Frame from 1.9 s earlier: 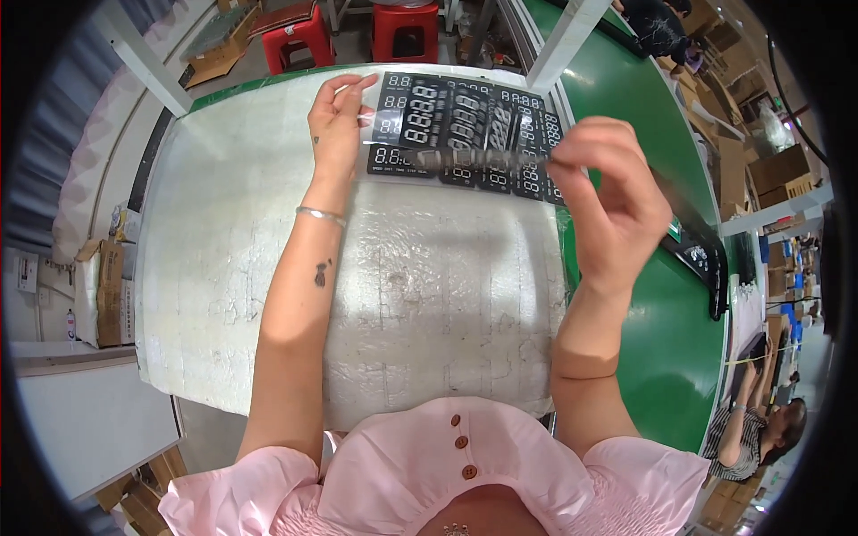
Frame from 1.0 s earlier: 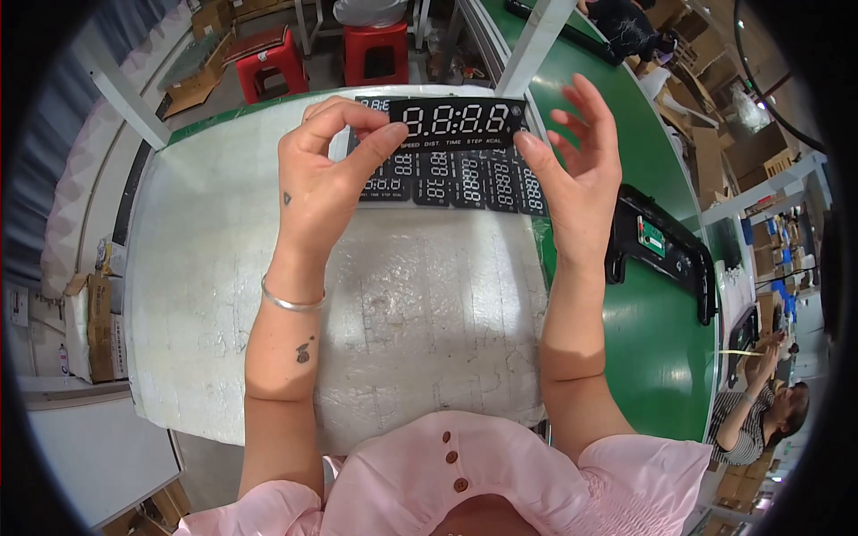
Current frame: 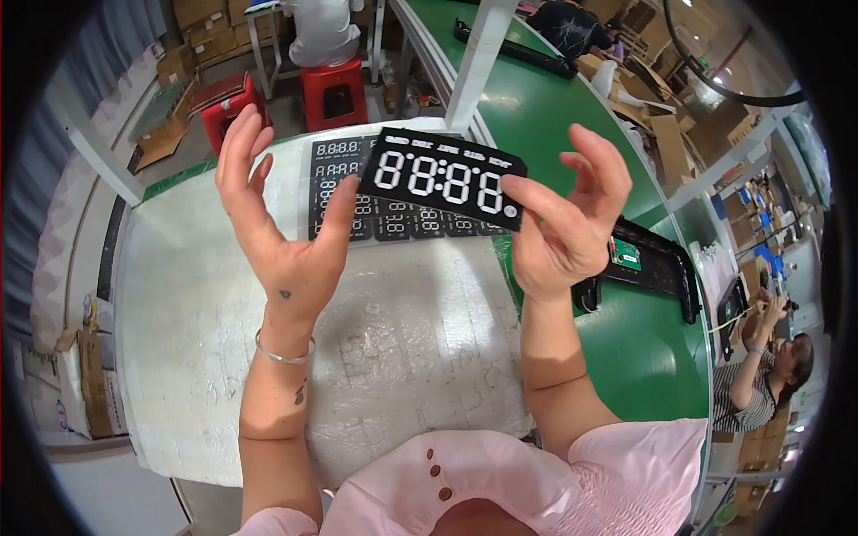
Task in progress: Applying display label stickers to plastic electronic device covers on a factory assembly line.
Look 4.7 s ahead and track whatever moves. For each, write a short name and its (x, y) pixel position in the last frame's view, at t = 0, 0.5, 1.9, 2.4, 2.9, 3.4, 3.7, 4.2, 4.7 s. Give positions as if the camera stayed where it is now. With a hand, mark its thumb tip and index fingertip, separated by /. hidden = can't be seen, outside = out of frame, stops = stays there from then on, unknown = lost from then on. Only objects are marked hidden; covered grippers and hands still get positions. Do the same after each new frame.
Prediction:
black digit display sticker: (440, 178) (355, 217) (327, 243) (324, 250) (339, 246) (334, 247) stops
left hand: (352, 178)/(262, 114) (359, 277)/(355, 250) (492, 407)/(486, 402) (483, 426)/(486, 419) (426, 466)/(446, 466) (443, 467)/(448, 464) (446, 462)/(457, 461) (496, 462)/(520, 457) (492, 458)/(514, 452)
right hand: (508, 190)/(506, 181) (393, 222)/(395, 242) (355, 254)/(361, 260) (355, 257)/(362, 261) (358, 251)/(364, 257) stops

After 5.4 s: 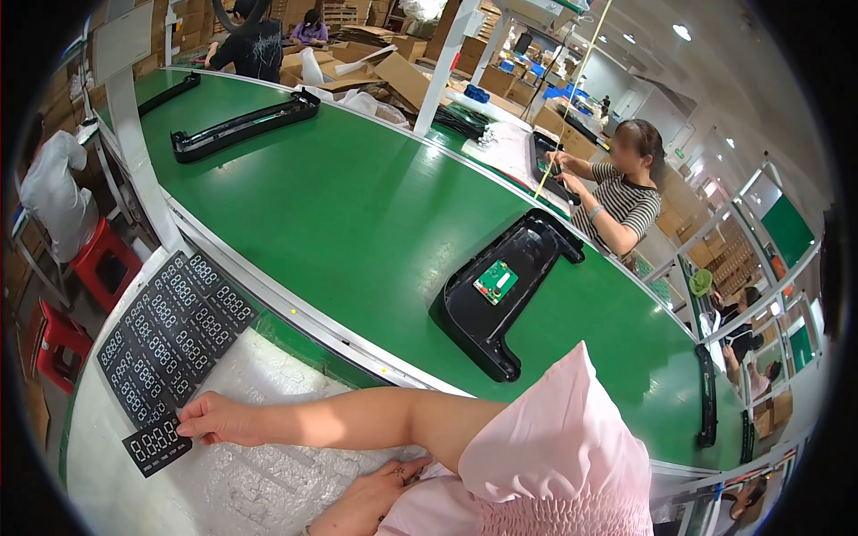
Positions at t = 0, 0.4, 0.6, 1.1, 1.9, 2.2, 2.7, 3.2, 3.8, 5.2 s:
black digit display sticker: (158, 444) (161, 447) (163, 446) (169, 435) (216, 110) (203, 144) (225, 167) (292, 230) (243, 294) (278, 467)
black plastic console cover: (245, 127) (245, 127) (245, 127) (245, 127) (256, 134) (252, 139) (276, 275) (264, 453) (272, 493) (272, 493)
left hand: (429, 501)/(432, 459) (420, 506)/(435, 473) (420, 505)/(435, 472) (402, 505)/(433, 475) (378, 489)/(395, 450) (355, 463)/(374, 431) (252, 362)/(227, 316) unknown
right hand: (178, 429)/(184, 432) (178, 428)/(181, 433) (179, 427)/(182, 431) (182, 419)/(184, 424) (215, 163)/(223, 124) (223, 178)/(219, 140) (350, 320)/(328, 190) (336, 330)/(321, 240) (281, 324)/(273, 291) (295, 451)/(271, 432)

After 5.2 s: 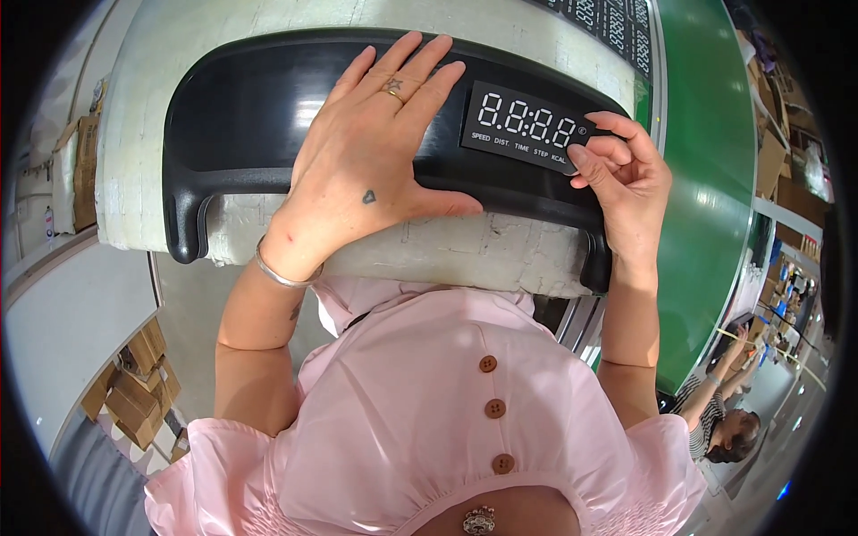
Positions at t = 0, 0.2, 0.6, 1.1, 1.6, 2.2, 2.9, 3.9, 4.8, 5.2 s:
black digit display sticker: (528, 127) (528, 128) (526, 128) (524, 132) (522, 136) (519, 135) (516, 138) (512, 140) (509, 138) (518, 125)
black plastic console cover: (395, 121) (395, 121) (395, 121) (395, 121) (395, 121) (400, 135) (414, 140) (421, 136) (422, 129) (472, 121)
left hand: (461, 197)/(460, 67) (463, 197)/(461, 66) (463, 197)/(460, 66) (460, 202)/(458, 68) (461, 207)/(460, 81) (462, 212)/(461, 100) (456, 214)/(457, 99) (456, 220)/(456, 102) (434, 214)/(441, 153) (442, 199)/(467, 137)
right hand: (571, 150)/(583, 116) (570, 151)/(584, 117) (569, 150)/(583, 118) (568, 153)/(580, 118) (566, 155)/(580, 120) (562, 159)/(575, 121) (565, 135)/(574, 145) (563, 134)/(575, 145) (538, 153)/(589, 103) (515, 26)/(506, 41)

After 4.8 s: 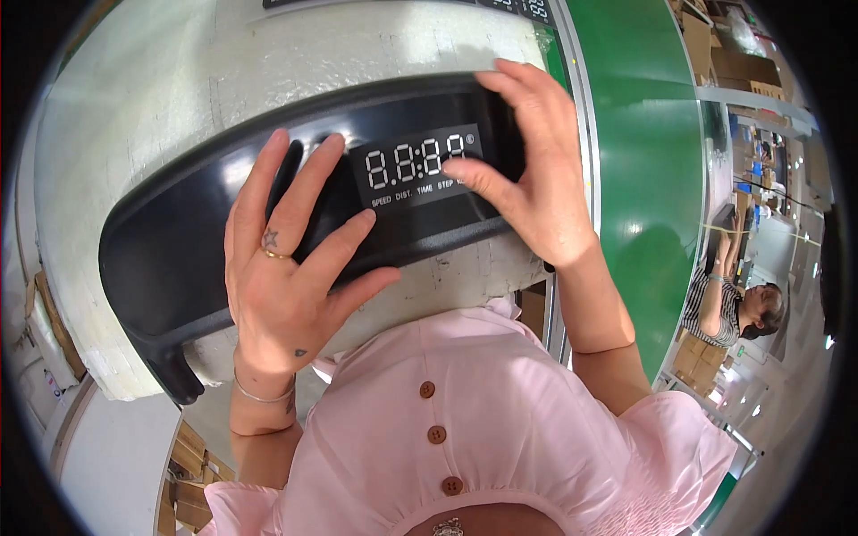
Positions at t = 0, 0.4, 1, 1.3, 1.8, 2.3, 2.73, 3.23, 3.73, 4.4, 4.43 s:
black digit display sticker: (418, 166) (424, 141) (762, 167) hidden hidden hidden hidden hidden hidden hidden hidden
black plastic console cover: (328, 194) (383, 215) (714, 34) (692, 69) (748, 42) stops
left hand: (376, 274)/(354, 218) (378, 255)/(372, 193) (344, 207)/(341, 185) (334, 85)/(337, 33) outside outside outside outside unknown
right hand: (456, 163)/(491, 87) (375, 40)/(377, 53) (779, 128)/(776, 107) (683, 66)/(699, 69) outside outside outside unknown

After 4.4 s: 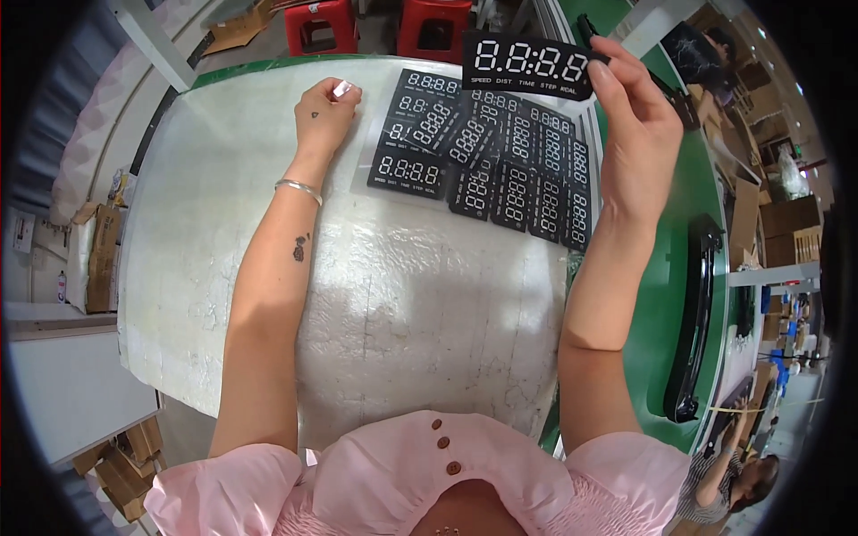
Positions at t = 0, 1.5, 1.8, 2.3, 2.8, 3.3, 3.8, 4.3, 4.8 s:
black digit display sticker: (531, 66) (577, 167) (697, 132) (637, 58) (765, 281) (673, 279) (624, 268) (570, 339) (466, 367)
black plastic console cover: (649, 76) (649, 76) (649, 76) (655, 102) (705, 292) (439, 365) (396, 374) (396, 374) (369, 371)
left hand: (359, 92)/(352, 88) (398, 58)/(396, 40) (429, 93)/(431, 75) (477, 177)/(489, 150) (600, 322)/(658, 313) (171, 277)/(191, 258) (517, 519)/(538, 489) (483, 476)/(493, 470) (415, 426)/(398, 342)
right hand: (598, 68)/(594, 58) (599, 184)/(597, 171) (674, 137)/(687, 142) (607, 91)/(639, 72) (660, 355)/(743, 323) (640, 350)/(669, 297) (605, 320)/(627, 284) (604, 360)/(619, 343) (501, 374)/(511, 348)

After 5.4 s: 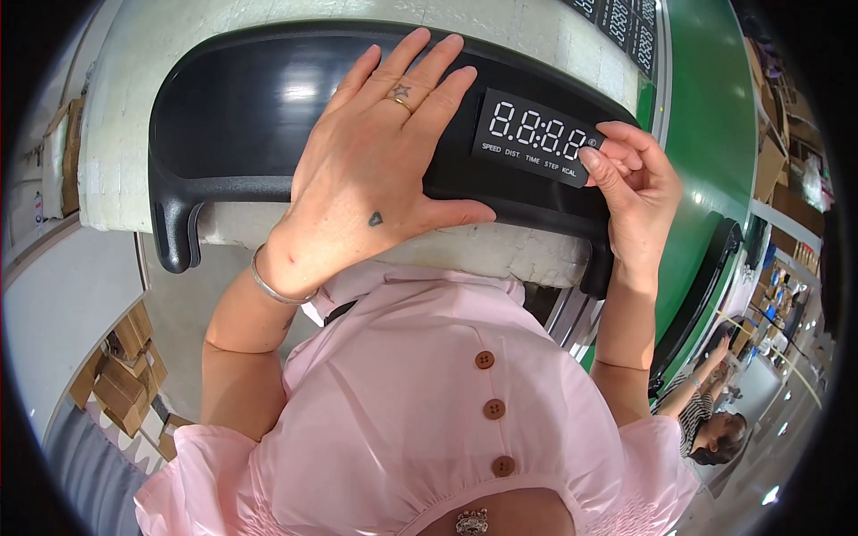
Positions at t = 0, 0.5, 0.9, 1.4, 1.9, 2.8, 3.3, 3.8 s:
black plastic console cover: (395, 121) (391, 119) (391, 119) (391, 119) (391, 119) (407, 124) (418, 128) (418, 131)
left hand: (472, 205)/(468, 73) (475, 204)/(469, 73) (479, 206)/(470, 72) (474, 209)/(471, 74) (472, 210)/(474, 73) (466, 217)/(481, 98) (466, 217)/(474, 105) (456, 212)/(495, 104)
right hand: (582, 152)/(598, 124) (586, 150)/(601, 123) (586, 149)/(600, 121) (584, 151)/(597, 123) (581, 152)/(596, 124) (576, 155)/(590, 123) (565, 143)/(582, 132) (563, 150)/(583, 137)

